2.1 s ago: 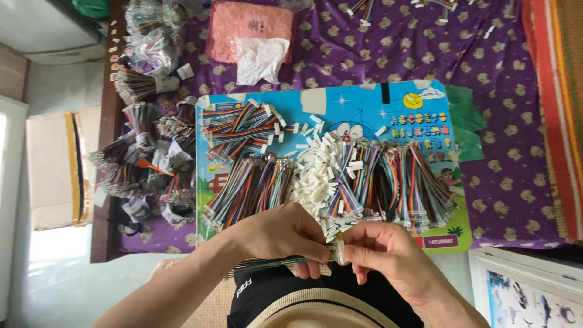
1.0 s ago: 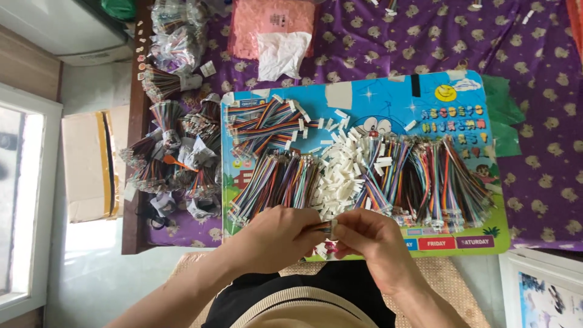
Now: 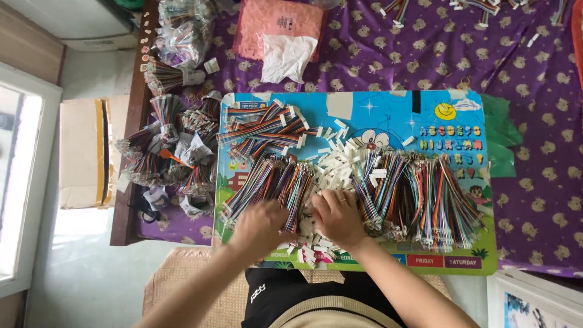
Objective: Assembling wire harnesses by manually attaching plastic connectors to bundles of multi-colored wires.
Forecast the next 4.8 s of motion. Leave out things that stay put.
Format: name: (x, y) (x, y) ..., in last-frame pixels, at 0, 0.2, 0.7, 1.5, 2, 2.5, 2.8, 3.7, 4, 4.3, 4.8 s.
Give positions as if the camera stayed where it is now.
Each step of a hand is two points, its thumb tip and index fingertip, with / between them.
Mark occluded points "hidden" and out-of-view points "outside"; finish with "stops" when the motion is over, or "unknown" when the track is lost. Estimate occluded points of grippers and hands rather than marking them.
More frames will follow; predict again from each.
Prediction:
multi-colored wire bundle: hidden hidden (252, 225) (296, 204) (317, 208) (309, 215) (310, 227) (293, 262) (292, 250) (290, 264) (285, 267)
handful of white plastic connectors: hidden (330, 204) (337, 204) hidden hidden (359, 290) (361, 280) (372, 247) (362, 230) (358, 251) (375, 257)
left hand: (300, 238)/(282, 224) (296, 244)/(281, 235) (265, 206)/(267, 225) (310, 246)/(319, 250) (331, 238)/(342, 230) (312, 207)/(323, 203) (313, 189)/(325, 193) (341, 236)/(340, 240) (318, 223)/(326, 230) (329, 249)/(331, 259) (330, 264)/(328, 272)
right hand: (312, 207)/(313, 197) (309, 201)/(311, 195) (334, 178)/(328, 186) (311, 254)/(315, 266) (334, 259)/(349, 278) (328, 263)/(339, 284) (338, 278)/(325, 274) (344, 217)/(332, 214) (356, 214)/(340, 206) (341, 229)/(326, 212) (349, 249)/(342, 240)

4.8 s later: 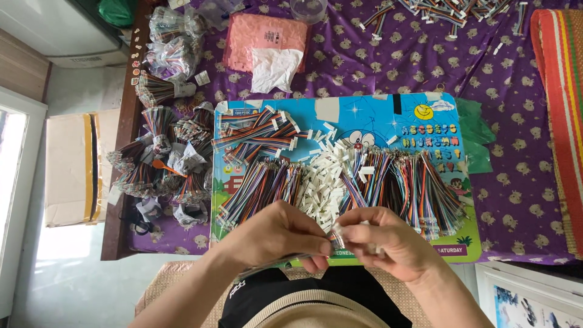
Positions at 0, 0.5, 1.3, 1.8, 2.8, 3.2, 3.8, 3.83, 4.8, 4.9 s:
multi-colored wire bundle: (288, 258) (289, 255) (285, 254) (285, 251) (286, 249) (288, 251) (289, 255) (289, 255) (325, 230) (325, 229)
left hand: (331, 250)/(329, 259) (330, 250)/(326, 258) (328, 252)/(326, 261) (328, 252)/(328, 259) (329, 250)/(324, 258) (329, 252)/(325, 260) (329, 253)/(325, 263) (329, 252)/(324, 262) (323, 239)/(311, 261) (321, 238)/(311, 258)
right hand: (347, 237)/(339, 231) (349, 242)/(342, 234) (349, 241)/(343, 232) (349, 243)/(342, 233) (344, 245)/(341, 237) (344, 247)/(341, 240) (344, 251)/(341, 245) (343, 250)/(341, 244) (336, 241)/(334, 235) (335, 236)/(333, 233)

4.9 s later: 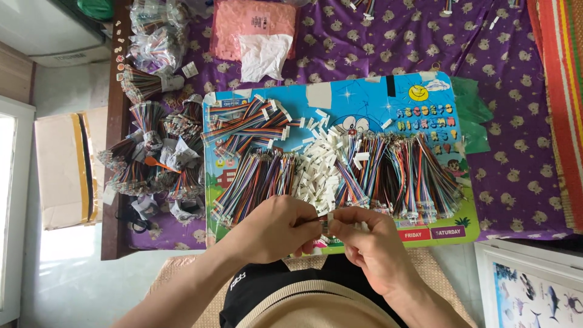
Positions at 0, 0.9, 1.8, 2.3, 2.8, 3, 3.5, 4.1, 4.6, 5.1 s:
multi-colored wire bundle: (314, 222) (231, 127) stops
multi-colored wire bundle: hidden hidden (312, 196) (327, 185) (319, 188) (308, 194) (308, 209) (307, 242) (306, 243) (297, 237)
handful of white plastic connectors: (362, 228) (349, 230) (361, 249) hidden hidden hidden hidden hidden (364, 225) (361, 227)
white plastic connector: (331, 224) (261, 114) stops
left hand: (315, 229)/(305, 250) (282, 221)/(282, 224) (316, 222)/(337, 209) (328, 223)/(333, 235) (332, 218)/(342, 215) (318, 202)/(323, 212) (293, 164)/(308, 160) (339, 217)/(344, 222) (339, 219)/(340, 224) (323, 213)/(331, 213)
right hand: (330, 226)/(328, 223) (334, 203)/(323, 209) (340, 235)/(337, 240) (329, 235)/(326, 242) (325, 238)/(336, 257) (327, 241)/(342, 259) (323, 256)/(349, 280) (344, 198)/(338, 201) (341, 196)/(347, 223) (350, 194)/(328, 197)

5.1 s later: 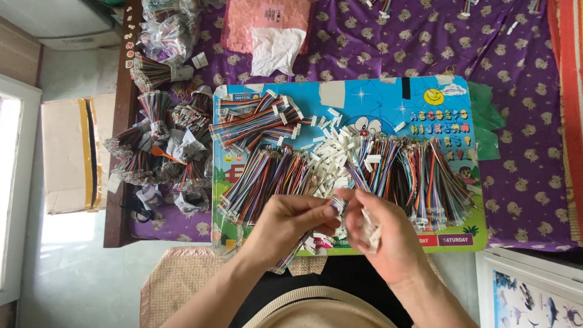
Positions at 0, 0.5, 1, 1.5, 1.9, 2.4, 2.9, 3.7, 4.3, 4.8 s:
multi-colored wire bundle: (305, 237) (303, 254) (294, 242) (292, 255) (283, 248) (281, 244) (281, 240) (283, 241) (286, 234) (324, 210)
handful of white plastic connectors: (370, 230) (364, 240) (360, 247) (366, 244) (373, 242) (373, 240) (374, 236) (369, 227) (365, 226) (365, 217)
white plastic connector: hidden hidden hidden hidden (340, 231) (340, 231) (341, 231) (338, 231) (335, 225) (337, 214)
left hand: (333, 214)/(340, 215) (338, 237)/(342, 244) (330, 220)/(334, 227) (333, 243)/(333, 249) (326, 243)/(328, 250) (326, 241)/(326, 251) (327, 239)/(326, 246) (328, 244)/(323, 250) (324, 232)/(318, 247) (326, 217)/(316, 218)
right hand: (360, 196)/(337, 198) (344, 214)/(337, 203) (337, 228)/(333, 216) (343, 237)/(328, 225) (349, 234)/(342, 225) (348, 236)/(340, 227) (346, 236)/(341, 227) (338, 237)/(336, 231) (335, 235)/(333, 231) (338, 223)/(338, 217)

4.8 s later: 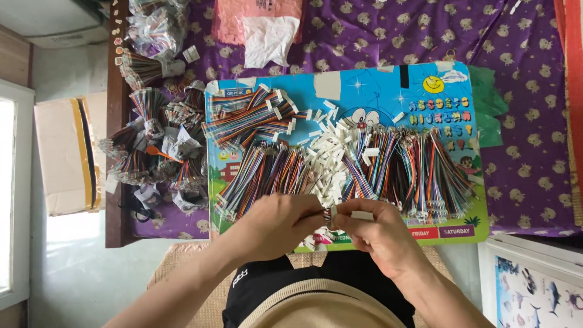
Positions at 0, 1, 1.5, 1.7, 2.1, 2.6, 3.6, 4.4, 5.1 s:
multi-colored wire bundle: (317, 216) (249, 137) (246, 133) stops
multi-colored wire bundle: hidden hidden hidden hidden (292, 190) (346, 219) (322, 200) (321, 247) (318, 245)
handful of white plastic connectors: (362, 216) (349, 223) (343, 227) (335, 230) (353, 235) (378, 242) hidden (359, 228) hidden
white plastic connector: (332, 216) (295, 149) (282, 125) stops
left hand: (322, 219)/(312, 220) (288, 155)/(281, 148) (287, 212)/(264, 209) (280, 221)/(265, 214) (292, 207)/(291, 211) (270, 186)/(289, 190) (313, 172)/(325, 177) (356, 231)/(350, 241) (345, 227)/(342, 240)
right hand: (334, 223)/(334, 217) (337, 189)/(336, 189) (326, 204)/(318, 206) (316, 208)/(308, 212) (302, 207)/(297, 220) (358, 229)/(356, 243) (348, 251)/(357, 263) (350, 195)/(350, 219) (355, 200)/(366, 234)

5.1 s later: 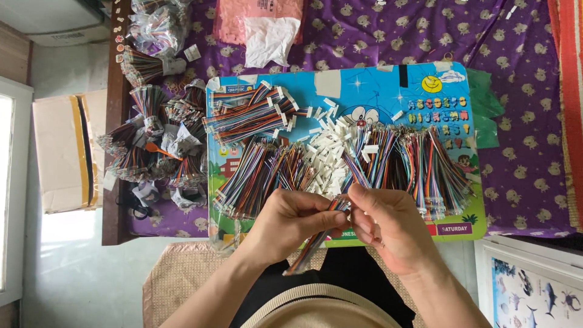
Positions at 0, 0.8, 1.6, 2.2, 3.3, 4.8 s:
multi-colored wire bundle: (317, 237) (317, 240) (306, 228) (299, 234) (298, 247) (282, 248)
handful of white plastic connectors: hidden hidden (362, 224) (365, 240) (360, 242) (374, 248)
left hand: (345, 218)/(341, 231) (345, 222)/(342, 236) (332, 206)/(337, 214) (326, 208)/(329, 220) (329, 230)/(334, 234) (324, 242)/(320, 253)
right hand: (355, 193)/(365, 227) (349, 202)/(354, 219) (360, 192)/(327, 187) (340, 208)/(348, 224) (331, 208)/(328, 206) (343, 237)/(331, 225)

